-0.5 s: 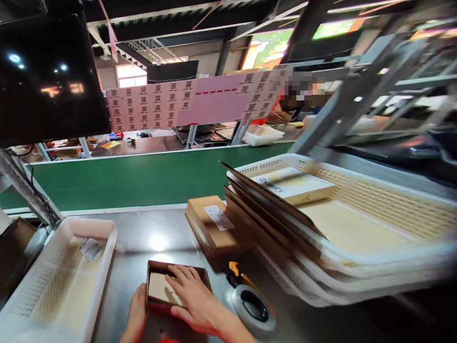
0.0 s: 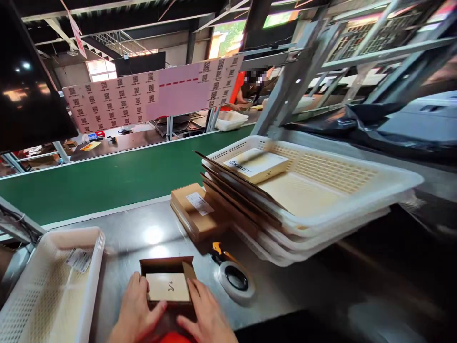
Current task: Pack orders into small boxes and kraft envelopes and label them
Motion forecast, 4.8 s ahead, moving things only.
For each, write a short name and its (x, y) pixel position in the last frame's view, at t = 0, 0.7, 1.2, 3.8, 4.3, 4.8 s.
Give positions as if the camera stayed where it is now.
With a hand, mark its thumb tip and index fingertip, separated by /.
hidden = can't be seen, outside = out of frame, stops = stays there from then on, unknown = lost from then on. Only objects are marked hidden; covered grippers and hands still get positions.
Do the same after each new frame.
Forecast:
small brown cardboard box: (169, 288) (171, 285) (172, 295) (175, 296) (163, 292) (156, 282)
tape roll with yellow dispenser: (233, 275) (233, 275) (227, 296) (230, 318) (213, 314) (243, 294)
left hand: (163, 302)/(155, 296) (153, 289)/(157, 271) (153, 288)/(159, 279) (148, 260)/(149, 278) (140, 255)/(143, 278) (120, 262)/(123, 265)
right hand: (186, 314)/(184, 282) (207, 273)/(207, 266) (233, 285)/(233, 283) (257, 337)/(227, 315) (228, 328)/(208, 310) (243, 284)/(234, 273)

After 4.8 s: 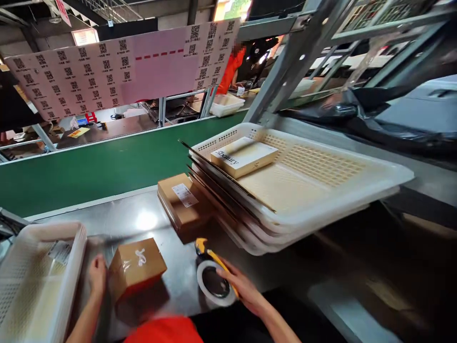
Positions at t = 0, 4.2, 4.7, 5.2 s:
small brown cardboard box: (137, 270) hidden hidden (123, 271)
tape roll with yellow dispenser: (216, 278) hidden hidden (184, 304)
white shipping label: (60, 252) (58, 287) (54, 288) outside
left hand: (100, 254)/(107, 254) (55, 285)/(54, 279) (52, 281)/(56, 275) (115, 310)/(116, 309)

